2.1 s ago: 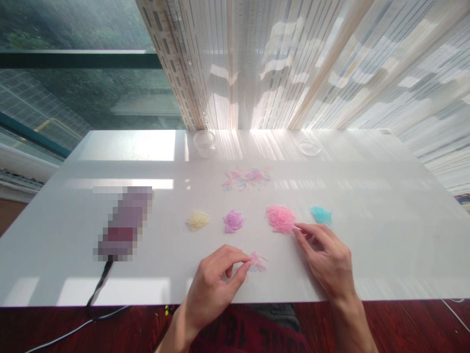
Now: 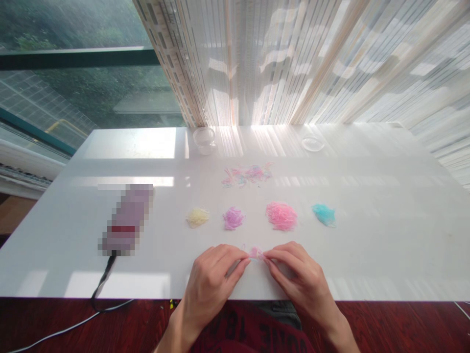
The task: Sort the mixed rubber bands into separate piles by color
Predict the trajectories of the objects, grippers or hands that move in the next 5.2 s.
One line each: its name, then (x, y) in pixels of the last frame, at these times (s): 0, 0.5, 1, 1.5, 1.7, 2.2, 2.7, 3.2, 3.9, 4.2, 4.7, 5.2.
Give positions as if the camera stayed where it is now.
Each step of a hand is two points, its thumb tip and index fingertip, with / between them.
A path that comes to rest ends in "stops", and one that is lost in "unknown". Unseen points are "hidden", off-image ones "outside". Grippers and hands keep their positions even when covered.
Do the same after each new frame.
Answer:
blue rubber band: (256, 259) (258, 265) (258, 266) (258, 266) (260, 270) (324, 229) (331, 216) hidden hidden hidden hidden hidden
pink rubber band: hidden hidden hidden hidden hidden hidden hidden hidden hidden hidden (250, 264) (259, 261)
left hand: (246, 259)/(249, 262) (252, 268)/(254, 268) (250, 267)/(255, 268) (251, 266)/(254, 268) (252, 270)/(255, 273) (237, 264)/(241, 262) (227, 258)/(231, 258) (228, 261)/(232, 260) (240, 261)/(242, 267) (241, 263)/(244, 267) (241, 264)/(246, 265) (244, 268)/(246, 262)
right hand: (271, 259)/(264, 257) (265, 266)/(258, 258) (268, 266)/(259, 264) (269, 267)/(263, 267) (271, 268)/(265, 271) (324, 234)/(323, 233) (334, 217)/(335, 215) (338, 218)/(334, 213) (262, 264)/(255, 259) (257, 264)/(248, 254) (260, 263)/(253, 264) (270, 258)/(264, 260)

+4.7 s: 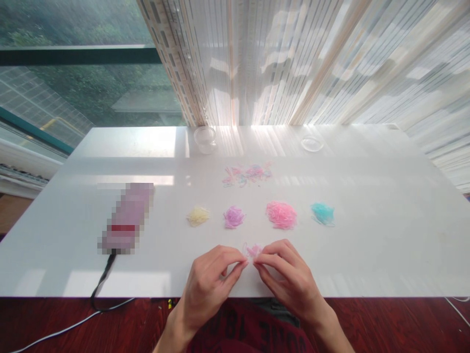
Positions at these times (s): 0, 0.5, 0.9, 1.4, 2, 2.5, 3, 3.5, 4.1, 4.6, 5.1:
pink rubber band: (251, 262) (260, 259) (290, 219) hidden hidden hidden hidden hidden hidden hidden hidden
left hand: (242, 262)/(247, 263) (245, 265)/(247, 259) (238, 261)/(243, 255) (238, 257)/(243, 252) (245, 263)/(248, 264) (244, 263)/(249, 265) (243, 258)/(248, 259) (246, 263)/(253, 263) (246, 264)/(251, 263) (246, 261)/(252, 260) (251, 266)/(257, 265)
right hand: (260, 261)/(254, 262) (271, 256)/(265, 258) (293, 221)/(292, 219) (262, 257)/(259, 248) (257, 265)/(252, 259) (260, 261)/(254, 261) (264, 259)/(258, 259) (261, 263)/(254, 262) (262, 263)/(255, 263) (264, 265)/(257, 267) (266, 265)/(260, 267)

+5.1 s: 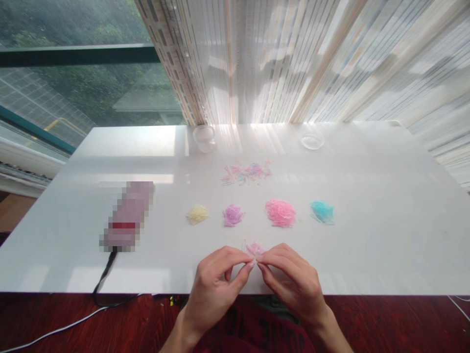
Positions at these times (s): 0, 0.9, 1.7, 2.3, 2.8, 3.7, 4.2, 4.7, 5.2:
yellow rubber band: (256, 260) (257, 260) (195, 215) hidden hidden hidden hidden hidden hidden
purple rubber band: hidden hidden hidden hidden hidden (252, 254) (228, 221) (224, 216) hidden
left hand: (250, 264)/(256, 262) (249, 264)/(254, 265) (192, 219)/(192, 217) (242, 258)/(244, 243) (249, 258)/(252, 258) (245, 256)/(250, 258) (223, 227)/(226, 224) (220, 221)/(222, 217) (223, 221)/(221, 215)
right hand: (264, 262)/(257, 264) (267, 261)/(262, 265) (266, 259)/(261, 262) (263, 257)/(258, 257) (261, 259)/(256, 262) (262, 257)/(260, 260) (266, 254)/(261, 255) (267, 253)/(262, 254) (267, 248)/(259, 246)

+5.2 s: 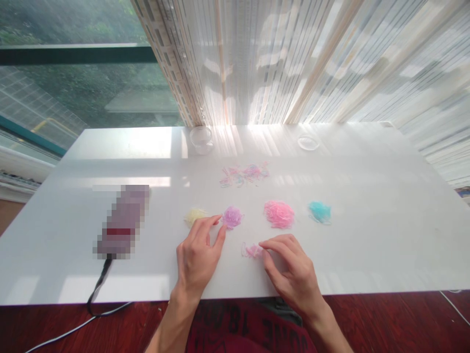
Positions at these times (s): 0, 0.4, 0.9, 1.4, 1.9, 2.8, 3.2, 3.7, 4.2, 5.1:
left hand: (222, 224)/(220, 218) (241, 252)/(245, 248) (245, 253)/(249, 248) (243, 255)/(249, 253) (244, 256)/(249, 254) (244, 256)/(247, 257) (243, 256)/(246, 259) (244, 257)/(246, 261) (245, 258)/(248, 258) (243, 256)/(244, 252)
right hand: (267, 250)/(259, 248) (258, 255)/(253, 252) (259, 252)/(255, 254) (262, 254)/(257, 252) (262, 256)/(255, 254) (261, 256)/(254, 255) (260, 256)/(255, 256) (260, 258)/(255, 259) (259, 258)/(253, 259) (260, 260)/(251, 260)

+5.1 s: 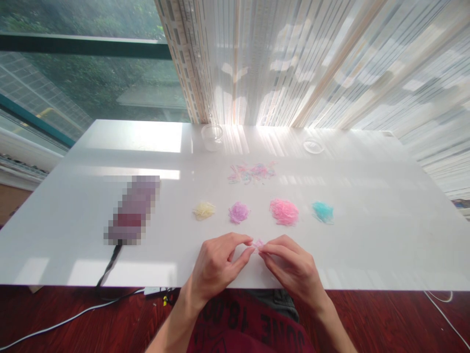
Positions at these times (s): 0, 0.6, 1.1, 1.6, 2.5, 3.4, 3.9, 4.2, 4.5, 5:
purple rubber band: hidden hidden (254, 244) (249, 238) (234, 208) hidden hidden hidden hidden hidden
left hand: (251, 248)/(252, 244) (250, 247)/(252, 247) (249, 245)/(251, 245) (244, 240)/(246, 239) (231, 214)/(233, 210) (253, 249)/(258, 247) (252, 247)/(257, 246) (253, 247)/(257, 247) (253, 248)/(258, 248) (253, 249)/(257, 252)
right hand: (266, 253)/(258, 251) (268, 248)/(263, 246) (269, 247)/(264, 248) (269, 247)/(265, 247) (268, 248)/(264, 248) (267, 248)/(262, 247) (267, 248)/(262, 245) (267, 248)/(262, 240) (267, 249)/(262, 246) (269, 248)/(263, 250)

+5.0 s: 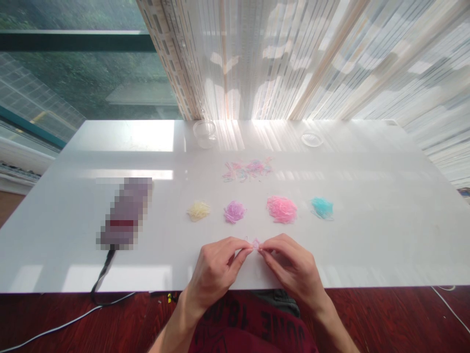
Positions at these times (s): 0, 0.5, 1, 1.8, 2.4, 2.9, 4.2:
pink rubber band: hidden hidden hidden hidden hidden (256, 248) (281, 231)
left hand: (248, 250)/(252, 253) (249, 249)/(251, 248) (250, 251)/(250, 248) (250, 251)/(255, 248) (251, 250)/(252, 246) (249, 249)/(251, 246) (247, 250)/(250, 242)
right hand: (265, 249)/(259, 251) (265, 248)/(262, 250) (263, 249)/(260, 249) (264, 250)/(258, 249) (264, 250)/(259, 252) (263, 251)/(260, 252) (284, 233)/(281, 233)

